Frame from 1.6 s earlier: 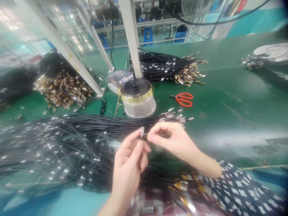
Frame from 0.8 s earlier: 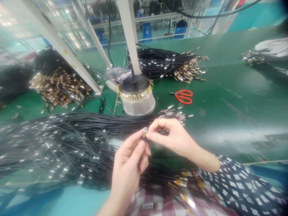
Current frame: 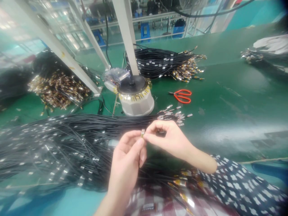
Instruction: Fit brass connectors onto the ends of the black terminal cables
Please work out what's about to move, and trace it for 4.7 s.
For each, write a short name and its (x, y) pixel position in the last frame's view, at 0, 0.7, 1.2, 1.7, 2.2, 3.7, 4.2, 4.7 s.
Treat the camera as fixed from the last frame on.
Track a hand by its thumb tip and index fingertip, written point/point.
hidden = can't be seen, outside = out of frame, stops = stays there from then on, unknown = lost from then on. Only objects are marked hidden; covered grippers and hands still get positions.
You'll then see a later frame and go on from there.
black cable with metal plug: (143, 134) (141, 135) (143, 136) (168, 184) hidden hidden hidden hidden
left hand: (144, 138)/(142, 137) (144, 139)/(142, 145) (147, 141)/(144, 144) (167, 177)/(165, 187) (153, 172)/(158, 173) unknown
right hand: (144, 137)/(146, 139) (143, 136)/(144, 139) (143, 136)/(146, 139) (158, 143)/(157, 145) (164, 137)/(162, 139) (137, 74)/(138, 77) (139, 69)/(139, 73) (144, 64)/(145, 60)

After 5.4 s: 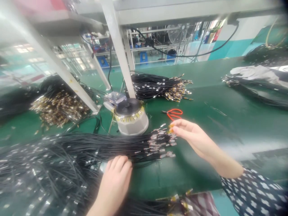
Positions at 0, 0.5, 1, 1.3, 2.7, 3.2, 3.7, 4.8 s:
bunch of black cables with metal plugs: hidden hidden (130, 159) (139, 156) (59, 149) (123, 159) (129, 161) (119, 168)
small amber tape strip: (171, 129) (172, 136) (179, 140) (179, 141) (185, 135) (145, 138) (138, 132) (139, 144)
left hand: (127, 165)/(131, 166) (127, 157)/(130, 157) (131, 159)/(133, 161) (147, 159)/(150, 162) (83, 153)/(68, 197) (134, 163)/(140, 169) (140, 167)/(144, 175) (140, 167)/(137, 168)
right hand: (172, 128)/(172, 127) (173, 136)/(173, 134) (182, 139)/(180, 137) (180, 140)/(179, 138) (187, 134)/(184, 133) (147, 138)/(148, 136) (137, 136)/(139, 140) (142, 150)/(139, 152)

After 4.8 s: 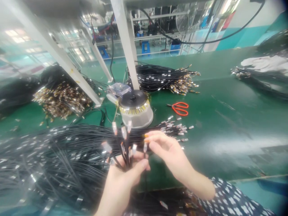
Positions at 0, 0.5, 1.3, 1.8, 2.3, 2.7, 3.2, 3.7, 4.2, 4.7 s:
bunch of black cables with metal plugs: (127, 159) (124, 163) (123, 165) (120, 160) (124, 164) (121, 164) (121, 164) (124, 163) (124, 163) (130, 161)
small amber tape strip: (146, 136) (143, 143) (142, 146) (142, 151) (139, 156) (138, 157) (139, 157) (140, 154) hidden hidden
small amber tape strip: hidden hidden hidden hidden hidden hidden hidden hidden (138, 153) (143, 141)
left hand: (148, 159)/(144, 160) (143, 160)/(135, 148) (144, 162)/(136, 149) (139, 154)/(139, 156) (143, 161)/(136, 161) (141, 160)/(135, 163) (140, 160)/(137, 165) (144, 162)/(138, 162) (144, 172)/(142, 176) (147, 162)/(147, 162)
right hand: (150, 143)/(147, 145) (143, 152)/(147, 153) (141, 152)/(144, 155) (141, 156)/(145, 160) (142, 156)/(144, 160) (149, 148)/(141, 148) (140, 154)/(144, 163) (142, 155)/(144, 161) (145, 170)/(144, 170) (143, 154)/(145, 156)

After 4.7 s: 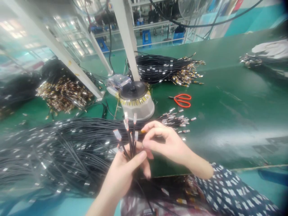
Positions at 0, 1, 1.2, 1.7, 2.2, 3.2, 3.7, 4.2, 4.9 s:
bunch of black cables with metal plugs: (130, 150) (118, 155) (119, 155) (120, 156) (120, 156) (123, 154) (122, 153) (122, 151) (126, 151)
small amber tape strip: (143, 131) (145, 135) (140, 142) (136, 143) (136, 143) (137, 144) (135, 144) (137, 147) hidden
left hand: (147, 151)/(148, 151) (140, 148)/(135, 148) (140, 149)/(134, 143) (140, 152)/(134, 140) (140, 152)/(135, 141) (140, 149)/(137, 142) (142, 150)/(135, 150) (140, 149)/(137, 155) (144, 155)/(140, 160)
right hand: (143, 143)/(145, 145) (148, 137)/(152, 134) (142, 144)/(151, 138) (139, 144)/(149, 140) (140, 143)/(150, 141) (139, 141)/(150, 145) (139, 143)/(148, 143) (138, 143)/(149, 138) (140, 151)/(147, 139)

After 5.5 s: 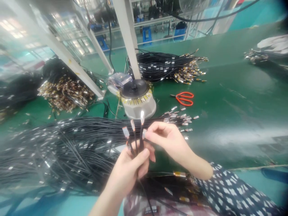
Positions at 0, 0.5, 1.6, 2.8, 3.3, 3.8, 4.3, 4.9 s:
bunch of black cables with metal plugs: (136, 147) (123, 147) hidden (127, 147) (129, 150) (130, 152) stops
small amber tape strip: hidden hidden hidden (155, 73) (147, 135) (144, 141) stops
left hand: (150, 148)/(151, 154) (138, 141)/(137, 149) unknown
right hand: (144, 134)/(150, 139) (146, 139)/(154, 141) (148, 74)/(148, 77) (151, 84)/(154, 76) (149, 142)/(151, 141) (146, 145)/(149, 145) (144, 143)/(149, 145) (143, 145)/(147, 146)

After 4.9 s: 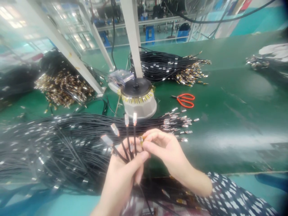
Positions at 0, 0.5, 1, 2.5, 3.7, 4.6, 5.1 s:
small amber tape strip: hidden hidden hidden (144, 136) (150, 126) (147, 144) (145, 145)
left hand: (147, 148)/(142, 145) (147, 150)/(143, 153) (144, 150)/(143, 152) (149, 149)/(149, 154) (149, 148)/(143, 142) (152, 153)/(143, 141) (146, 148)/(145, 144)
right hand: (143, 146)/(147, 147) (151, 136)/(143, 138) (144, 144)/(145, 148) (147, 152)/(147, 151) (154, 138)/(154, 136) (149, 144)/(162, 142) (148, 145)/(162, 146)

